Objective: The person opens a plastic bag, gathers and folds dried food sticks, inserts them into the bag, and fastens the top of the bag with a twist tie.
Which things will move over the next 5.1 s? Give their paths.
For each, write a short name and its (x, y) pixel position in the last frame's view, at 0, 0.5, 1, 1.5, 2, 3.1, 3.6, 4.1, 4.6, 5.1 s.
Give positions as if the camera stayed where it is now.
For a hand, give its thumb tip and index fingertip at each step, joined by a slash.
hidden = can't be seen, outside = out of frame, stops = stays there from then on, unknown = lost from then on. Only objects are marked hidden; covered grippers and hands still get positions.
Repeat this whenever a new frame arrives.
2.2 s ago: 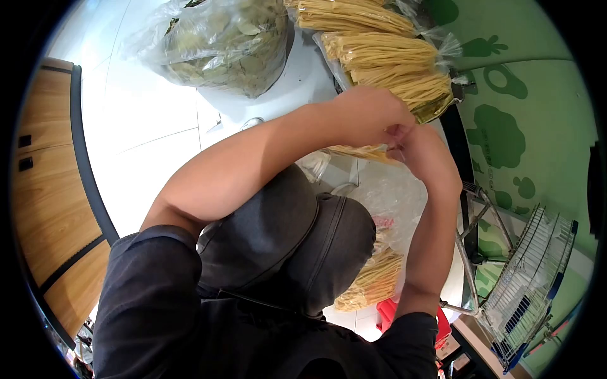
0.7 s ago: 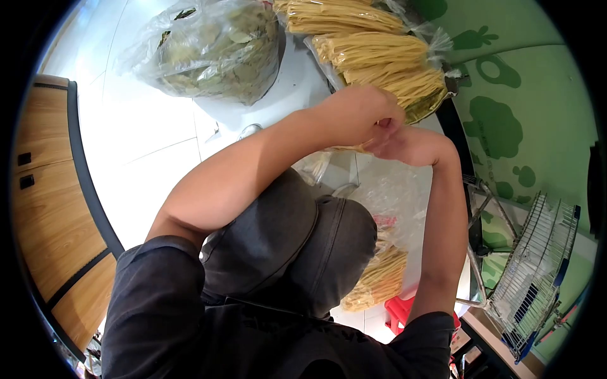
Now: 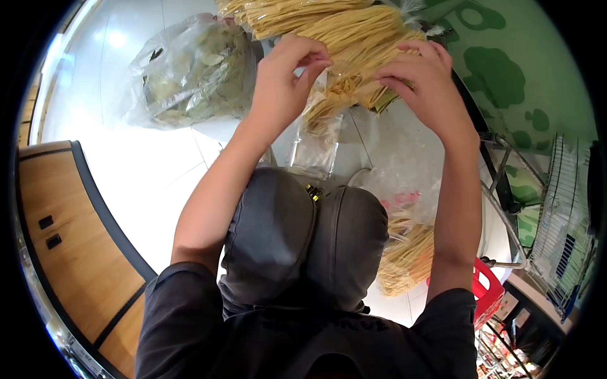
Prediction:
clear bag of dried tofu sticks: (332, 99) (400, 116) (424, 168) (369, 162) (341, 110) (320, 120) (323, 118) (322, 117) (316, 116) (426, 185)
gold twist tie: hidden hidden hidden hidden hidden hidden hidden hidden (336, 156) (469, 146)
gold twist tie: hidden hidden hidden hidden hidden hidden hidden hidden (336, 159) (469, 156)
left hand: (326, 63)/(324, 52) (380, 5)/outside (420, 151)/(409, 74) (392, 145)/(400, 121) (357, 132)/(367, 105) (333, 92)/(336, 104) (337, 89)/(336, 103) (335, 90)/(335, 102) (326, 86)/(322, 107) (449, 171)/(451, 172)
right hand: (391, 80)/(389, 73) (492, 47)/(496, 34) (533, 134)/(538, 116) (403, 140)/(424, 90) (352, 85)/(343, 82) (321, 190)/(317, 187) (322, 192)/(321, 188) (324, 190)/(324, 188) (355, 157)/(355, 156) (471, 185)/(469, 182)

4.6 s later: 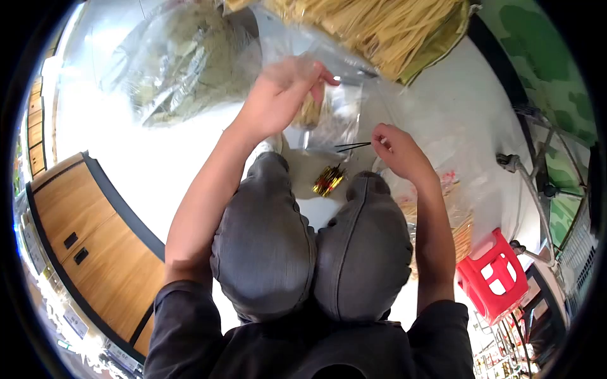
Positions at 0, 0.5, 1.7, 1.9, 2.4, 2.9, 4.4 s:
clear bag of dried tofu sticks: (309, 109) (452, 308) (368, 238) (296, 132) (300, 112) (363, 133) (404, 317)
gold twist tie: (353, 144) (547, 232) (177, 55) (178, 26) (189, 43) (327, 33) hidden
gold twist tie: (353, 148) (540, 244) (385, 138) (347, 153) (344, 165) (348, 164) hidden
left hand: (317, 63)/(319, 92) (497, 298)/(503, 277) (123, 41)/(343, 42) (148, 23)/(231, 9) (149, 40)/(209, 14) (354, 27)/(358, 68) (434, 295)/(455, 250)
right hand: (377, 145)/(376, 143) (523, 277)/(523, 268) (396, 149)/(395, 148) (362, 153)/(365, 151) (362, 158)/(360, 156) (359, 149)/(358, 143) outside/(394, 366)

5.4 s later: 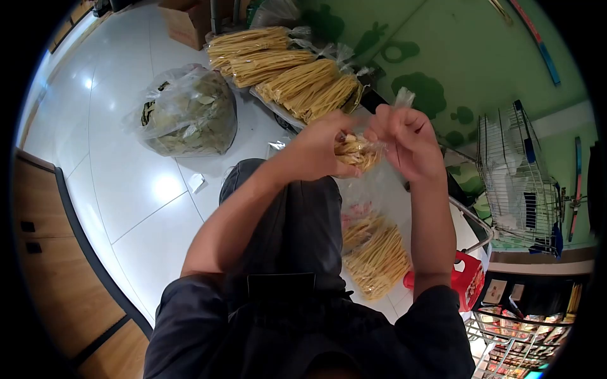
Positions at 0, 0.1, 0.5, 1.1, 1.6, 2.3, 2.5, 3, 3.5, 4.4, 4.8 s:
clear bag of dried tofu sticks: (353, 152) (361, 153) (322, 133) (358, 158) (351, 150) (319, 134) (342, 154) (349, 165) (344, 153) (312, 146) (339, 172)
gold twist tie: (396, 152) (396, 149) (395, 139) (402, 144) (407, 148) (373, 166) (391, 162) hidden hidden hidden hidden
left hand: (355, 174)/(360, 121) (362, 179)/(372, 129) (377, 146)/(361, 109) (358, 179)/(364, 122) (366, 175)/(359, 117) (354, 158)/(350, 122) (360, 180)/(353, 127) (349, 205)/(370, 159) (363, 181)/(361, 125) (364, 173)/(360, 118) (338, 186)/(355, 141)
right hand: (407, 120)/(395, 123) (421, 131)/(407, 137) (408, 105)/(397, 107) (422, 136)/(404, 136) (416, 114)/(407, 121) (365, 141)/(360, 149) (392, 135)/(386, 135) (377, 186)/(374, 180) (421, 137)/(408, 139) (404, 137)/(400, 125) (381, 191)/(383, 188)

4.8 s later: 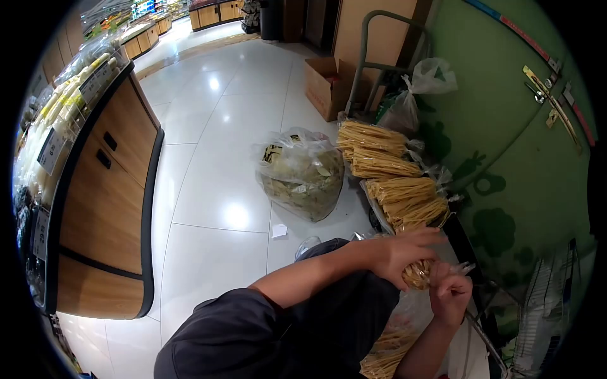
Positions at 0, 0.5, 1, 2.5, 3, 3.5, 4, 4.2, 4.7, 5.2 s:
clear bag of dried tofu sticks: (415, 274) (406, 249) (417, 260) (437, 287) (435, 282) (437, 282) (440, 284) (445, 286) (483, 297) (459, 322)
gold twist tie: hidden (444, 278) (452, 291) hidden hidden hidden hidden hidden (482, 318) (492, 304)
left hand: (407, 285)/(434, 256) (424, 271)/(435, 245) (439, 280)/(451, 262) (438, 284)/(446, 278) (438, 285)/(446, 269) (435, 283)/(431, 273) (439, 277)/(430, 272) (442, 276)/(437, 267) (492, 284)/(489, 273) (494, 282)/(488, 277)
right hand: (440, 292)/(440, 293) (456, 262)/(449, 260) (465, 281)/(455, 278) (448, 290)/(449, 283) (444, 291)/(444, 284) (447, 290)/(449, 279) (447, 293)/(459, 277) (451, 302)/(465, 280) (462, 302)/(497, 269) (485, 296)/(506, 272)

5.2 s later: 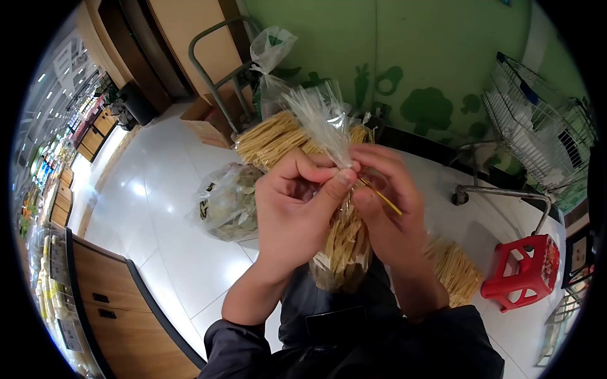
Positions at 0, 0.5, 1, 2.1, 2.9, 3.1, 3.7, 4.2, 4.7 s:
gold twist tie: (376, 192) (355, 171) (355, 177) (352, 176) (357, 179) (363, 174) (360, 187) stops
left hand: (347, 176)/(331, 179) (344, 175)/(335, 176) (355, 183)/(342, 188) (341, 190)/(344, 177) (342, 184)/(348, 175) (345, 185)/(350, 179) (351, 185)/(356, 179) (352, 186)/(358, 176) (351, 188)/(359, 181)
right hand: (355, 194)/(359, 155) (359, 173)/(358, 161) (358, 175)/(359, 173) (358, 182)/(353, 171) (359, 177)/(353, 175) (364, 177)/(354, 180) (370, 186)/(370, 179) (370, 186)/(371, 178) (367, 179)/(369, 193)

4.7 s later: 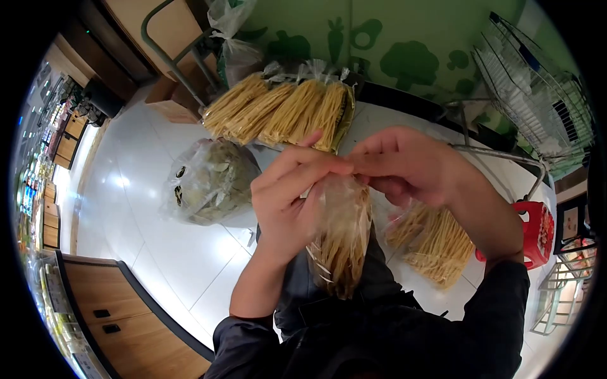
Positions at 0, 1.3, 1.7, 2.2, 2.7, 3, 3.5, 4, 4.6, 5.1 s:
clear bag of dried tofu sticks: (340, 237) (340, 248) (341, 246) (339, 249) (326, 258) (326, 265) (328, 259) (347, 251) (340, 247) (340, 248)
gold twist tie: (351, 169) (364, 176) (365, 183) (372, 192) (385, 175) (380, 177) (371, 170) (373, 174) stops
left hand: (334, 172)/(345, 164) (339, 182)/(353, 174) (346, 188)/(348, 173) (355, 196)/(359, 174) (344, 188)/(360, 174) (333, 194)/(362, 194) (335, 187)/(346, 173) (343, 194)/(348, 178) (346, 190)/(347, 171) (348, 192)/(349, 172)
right hand: (356, 159)/(360, 177) (368, 187)/(362, 184) (377, 162)/(371, 168) (372, 177)/(378, 197) (380, 188)/(369, 179) (376, 193)/(365, 188) (377, 182)/(365, 177) (368, 179)/(365, 192) (386, 152)/(387, 172) (383, 153)/(393, 169)

